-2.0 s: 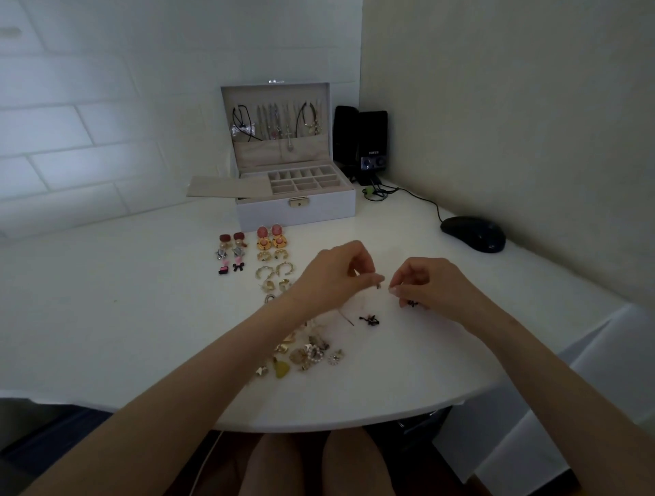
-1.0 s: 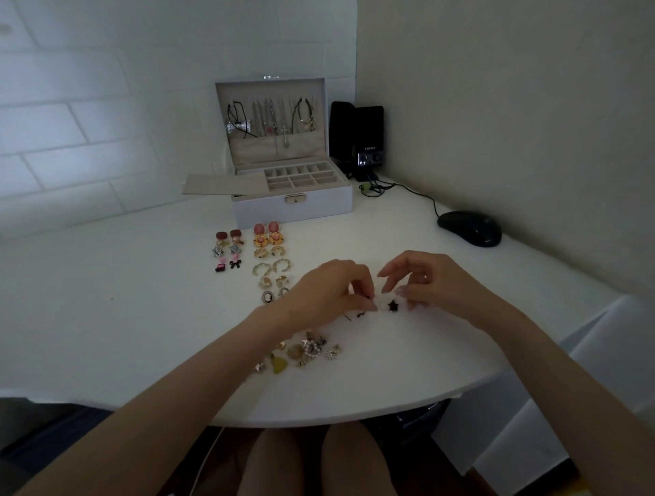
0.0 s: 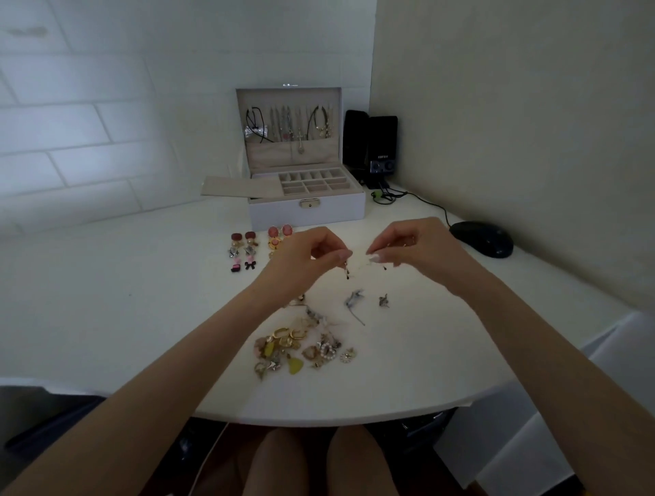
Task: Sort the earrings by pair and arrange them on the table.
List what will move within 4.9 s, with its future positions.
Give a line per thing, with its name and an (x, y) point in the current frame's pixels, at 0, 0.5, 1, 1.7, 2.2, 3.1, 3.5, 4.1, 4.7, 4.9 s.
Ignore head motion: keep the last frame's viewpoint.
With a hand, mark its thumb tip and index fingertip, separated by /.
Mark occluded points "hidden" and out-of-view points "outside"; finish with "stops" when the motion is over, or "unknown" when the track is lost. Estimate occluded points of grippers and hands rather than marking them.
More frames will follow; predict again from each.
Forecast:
black bow dangle earring: (346, 269) (254, 263) (226, 294) (236, 284) stops
black bow dangle earring: (379, 263) (300, 279) (235, 291) (248, 279) stops
pale blue flower dangle earring: (353, 301) (353, 301) (353, 301) (353, 301) (353, 301) (352, 307) (349, 290) (334, 286) (286, 281) (274, 291)
pale blue flower dangle earring: (313, 317) (313, 317) (313, 317) (313, 317) (313, 317) (313, 317) (325, 315) (301, 280) (230, 280) (233, 281)
left hand: (350, 251)/(348, 254) (264, 241)/(250, 250) (240, 268)/(230, 278) (246, 267)/(235, 271) (237, 260)/(230, 260) (329, 327)/(326, 311) (328, 308)/(320, 308) (298, 271)/(305, 271) (240, 265)/(232, 262) (216, 273)/(225, 269)
right hand: (369, 258)/(370, 253) (280, 254)/(273, 247) (250, 279)/(237, 265) (257, 273)/(243, 258) (269, 265)/(256, 250) (350, 307)/(350, 303) (352, 288)/(359, 287) (334, 282)/(332, 280) (267, 261)/(264, 277) (260, 269)/(254, 268)

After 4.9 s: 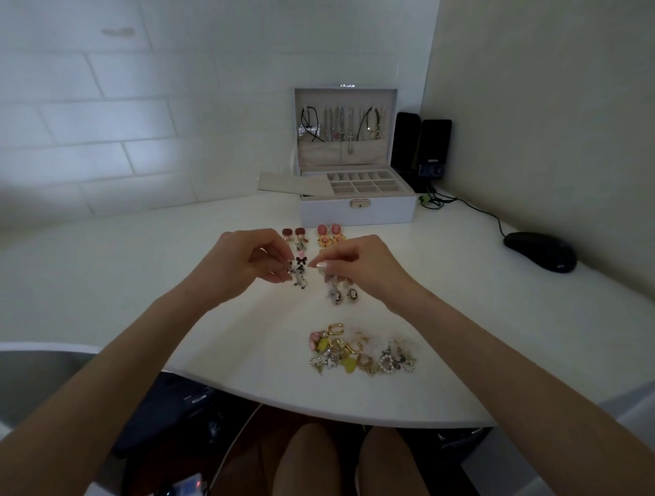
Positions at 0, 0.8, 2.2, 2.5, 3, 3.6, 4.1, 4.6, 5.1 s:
pale blue flower dangle earring: (332, 287) (301, 325) (301, 302) stops
pale blue flower dangle earring: (294, 274) (284, 322) hidden hidden hidden hidden hidden hidden hidden
translucent pink petal earring: (359, 337) (359, 337) (359, 337) (359, 337) (359, 337) (364, 335) (362, 299) (362, 291) (362, 290)
translucent pink petal earring: (403, 345) (403, 345) (403, 345) (403, 345) (403, 345) (400, 337) (400, 300) (399, 294) (396, 289)
left hand: (277, 265)/(287, 262) (283, 300)/(277, 299) (325, 278)/(322, 275) (341, 282)/(339, 276) (349, 290)/(343, 280) (370, 330)/(364, 323) (366, 289)/(368, 293) (368, 286)/(373, 291) (371, 286)/(372, 287)
right hand: (319, 265)/(313, 264) (299, 299)/(299, 296) (362, 265)/(360, 264) (349, 294)/(349, 285) (356, 290)/(356, 281) (387, 331)/(392, 326) (399, 294)/(405, 294) (405, 293)/(387, 273) (396, 287)/(383, 273)

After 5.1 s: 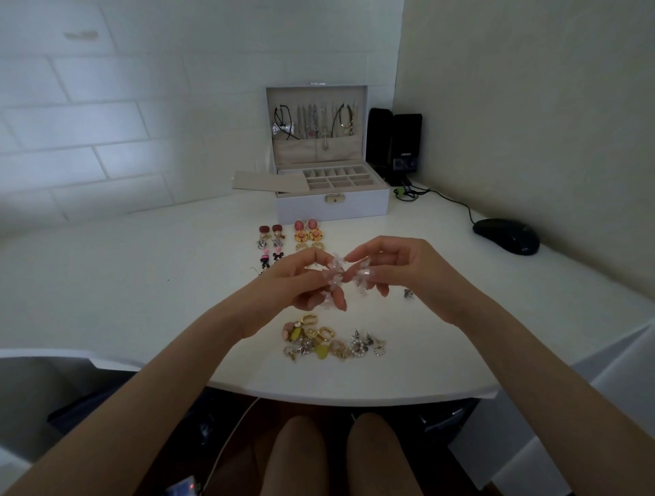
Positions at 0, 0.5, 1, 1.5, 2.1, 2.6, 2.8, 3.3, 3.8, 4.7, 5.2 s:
translucent pink petal earring: (333, 279) (331, 278) (330, 286) (331, 286) (316, 283) (268, 250) (245, 242) (216, 273) (227, 247) (231, 244) (233, 242)
translucent pink petal earring: (363, 276) (362, 282) (355, 288) (349, 286) (350, 290) (286, 247) (256, 239) (233, 269) (241, 244) (242, 240) (243, 237)
left hand: (338, 274)/(339, 275) (335, 279)/(333, 273) (331, 275)/(342, 268) (334, 277)/(337, 269) (318, 263)/(316, 263) (268, 231)/(265, 229) (245, 223)/(240, 222) (217, 251)/(219, 252) (233, 235)/(229, 233) (247, 223)/(248, 221) (385, 267)/(376, 258)
right hand: (362, 274)/(350, 262) (364, 276)/(349, 273) (360, 286)/(347, 273) (354, 281)/(352, 276) (338, 274)/(339, 272) (282, 232)/(283, 229) (249, 223)/(251, 216) (229, 251)/(220, 242) (244, 231)/(231, 221) (273, 214)/(266, 214) (391, 254)/(384, 249)

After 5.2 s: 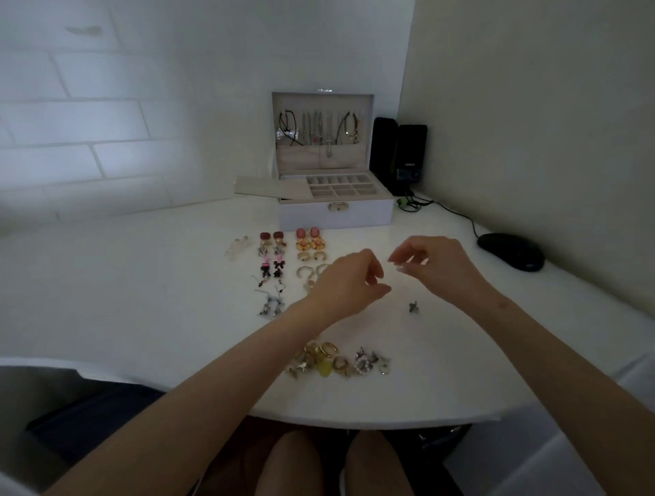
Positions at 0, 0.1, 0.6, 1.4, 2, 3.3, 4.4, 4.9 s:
small silver butterfly earring: (413, 307) (413, 307) (416, 311) (346, 292) (340, 293) (288, 303) hidden (225, 268)
small silver butterfly earring: (374, 358) (374, 358) (374, 358) (371, 356) (371, 325) (322, 323) (239, 272) (245, 267)
left hand: (390, 280)/(381, 271) (416, 291)/(402, 276) (415, 306)/(406, 293) (355, 267)/(355, 275) (338, 279)/(340, 275) (292, 286)/(295, 282) (226, 263)/(221, 265) (226, 265)/(221, 259)
right hand: (395, 266)/(389, 261) (418, 286)/(413, 275) (417, 321)/(410, 302) (370, 364)/(363, 349) (372, 322)/(366, 313) (321, 329)/(323, 318) (231, 268)/(232, 261) (238, 256)/(237, 253)

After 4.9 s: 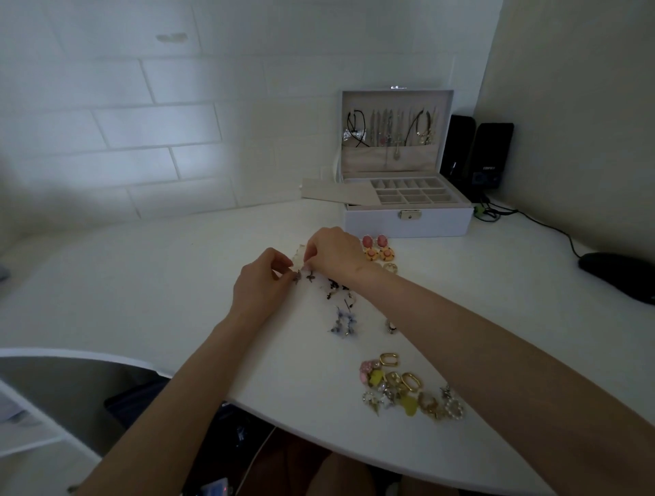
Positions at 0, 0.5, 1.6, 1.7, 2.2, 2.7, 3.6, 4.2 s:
small silver butterfly earring: (296, 277) hidden (309, 280) stops
pearl heart earring: (453, 409) (453, 409) (453, 409) (453, 409) (460, 394) (468, 363) (440, 322) (444, 324)
pearl heart earring: (428, 404) (428, 404) (428, 404) (428, 401) (425, 393) (434, 356) (397, 326) (400, 326)
left hand: (294, 273)/(289, 266) (303, 268)/(301, 261) (443, 405)/(442, 388) (445, 411)/(442, 391) (434, 390)/(434, 384) (430, 349)/(429, 346) (397, 322)/(395, 315) (397, 321)/(401, 317)
right hand: (305, 263)/(304, 260) (369, 284)/(366, 285) (443, 369)/(439, 371) (445, 375)/(443, 367) (455, 401)/(455, 393) (467, 369)/(470, 359) (432, 328)/(439, 321) (427, 331)/(440, 325)

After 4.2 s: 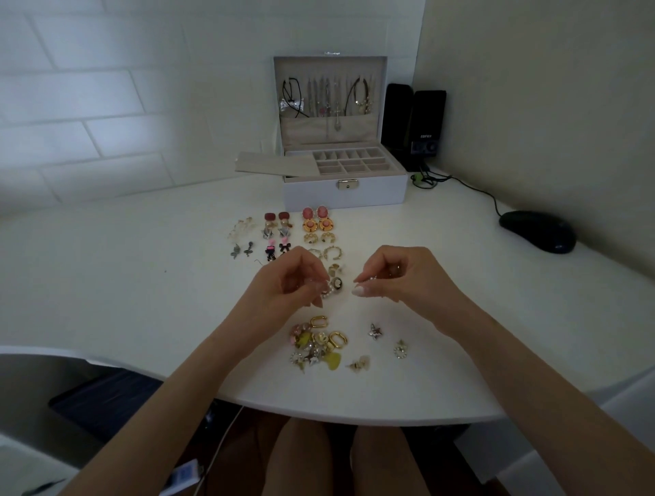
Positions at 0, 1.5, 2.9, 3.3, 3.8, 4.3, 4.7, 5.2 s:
pearl heart earring: (366, 283) (361, 275) (360, 295) (357, 302) (357, 315) (359, 307) (356, 305) (355, 312)
pearl heart earring: (326, 289) (324, 280) (334, 308) (329, 309) (335, 312) (325, 297) (317, 302) (312, 291)
left hand: (323, 284)/(326, 280) (324, 271)/(320, 278) (343, 301)/(333, 304) (337, 298)/(335, 297) (339, 301)/(335, 299) (321, 293)/(337, 291) (333, 302)/(323, 300) (333, 292)/(327, 284)
right hand: (350, 291)/(360, 284) (359, 287)/(349, 268) (357, 299)/(353, 285) (355, 299)/(351, 289) (353, 307)/(348, 299) (359, 298)/(348, 296) (353, 302)/(350, 296) (355, 307)/(345, 290)

